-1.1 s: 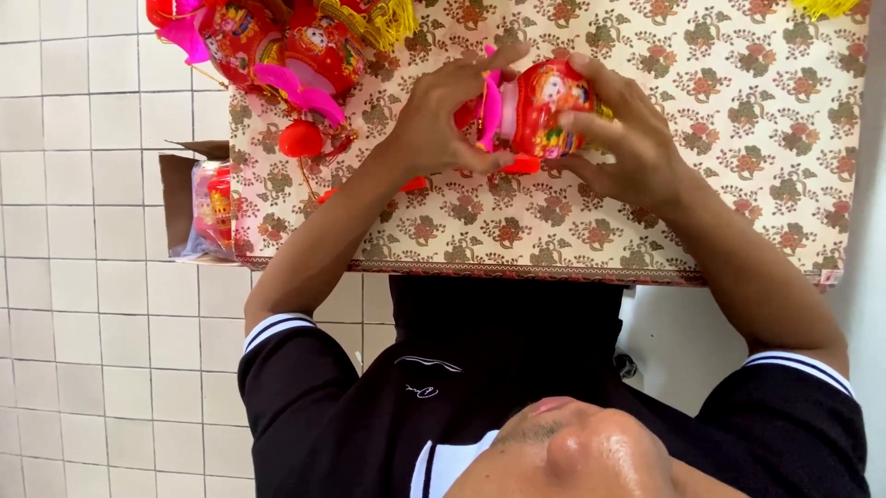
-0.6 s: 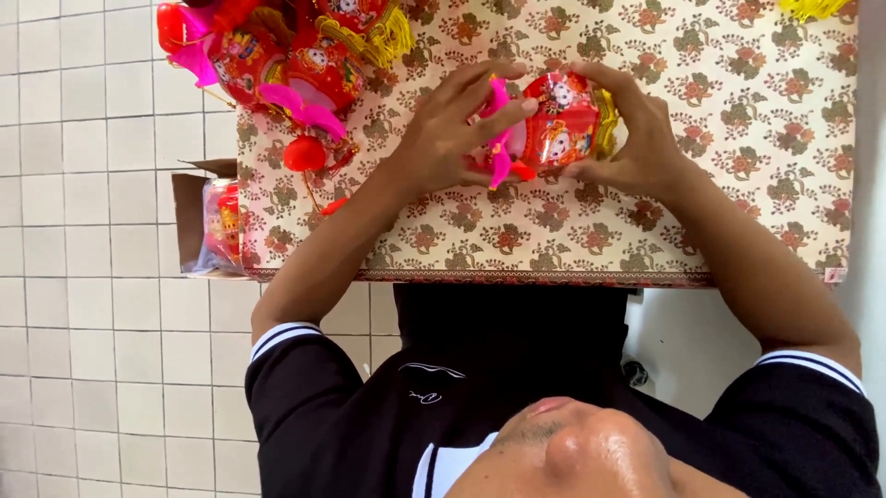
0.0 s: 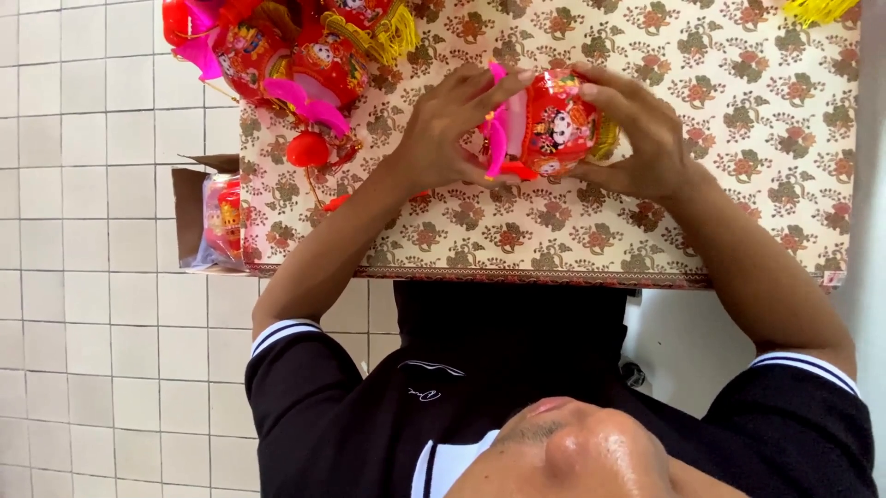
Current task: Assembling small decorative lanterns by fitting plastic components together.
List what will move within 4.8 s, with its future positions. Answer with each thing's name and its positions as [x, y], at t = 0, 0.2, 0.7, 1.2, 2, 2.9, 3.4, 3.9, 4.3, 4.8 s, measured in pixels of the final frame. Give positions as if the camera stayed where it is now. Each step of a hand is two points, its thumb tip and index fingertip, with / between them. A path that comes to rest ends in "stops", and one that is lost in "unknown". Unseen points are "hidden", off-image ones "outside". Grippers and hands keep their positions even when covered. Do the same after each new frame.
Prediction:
red printed hexagonal lantern body: [556, 123] [572, 131] [562, 139] [563, 131] [568, 122] [605, 112] [608, 104] [597, 91] [597, 88] [595, 104]
pink plastic lantern roof with red cap: [494, 122] [508, 139] [498, 129] [503, 131] [498, 129] [482, 107] [489, 114] stops
left hand: [524, 175]/[518, 80] [542, 180]/[541, 113] [522, 168]/[505, 135] [533, 189]/[523, 89] [528, 176]/[517, 81] [490, 121]/[506, 60] [501, 140]/[519, 77] [506, 147]/[519, 79] [512, 149]/[522, 79] [502, 147]/[515, 64]
right hand: [557, 173]/[587, 93] [574, 209]/[582, 77] [552, 154]/[550, 156] [562, 168]/[583, 91] [557, 191]/[594, 89] [568, 154]/[648, 106] [575, 136]/[657, 72] [564, 142]/[622, 68] [571, 132]/[622, 91] [561, 142]/[621, 88]

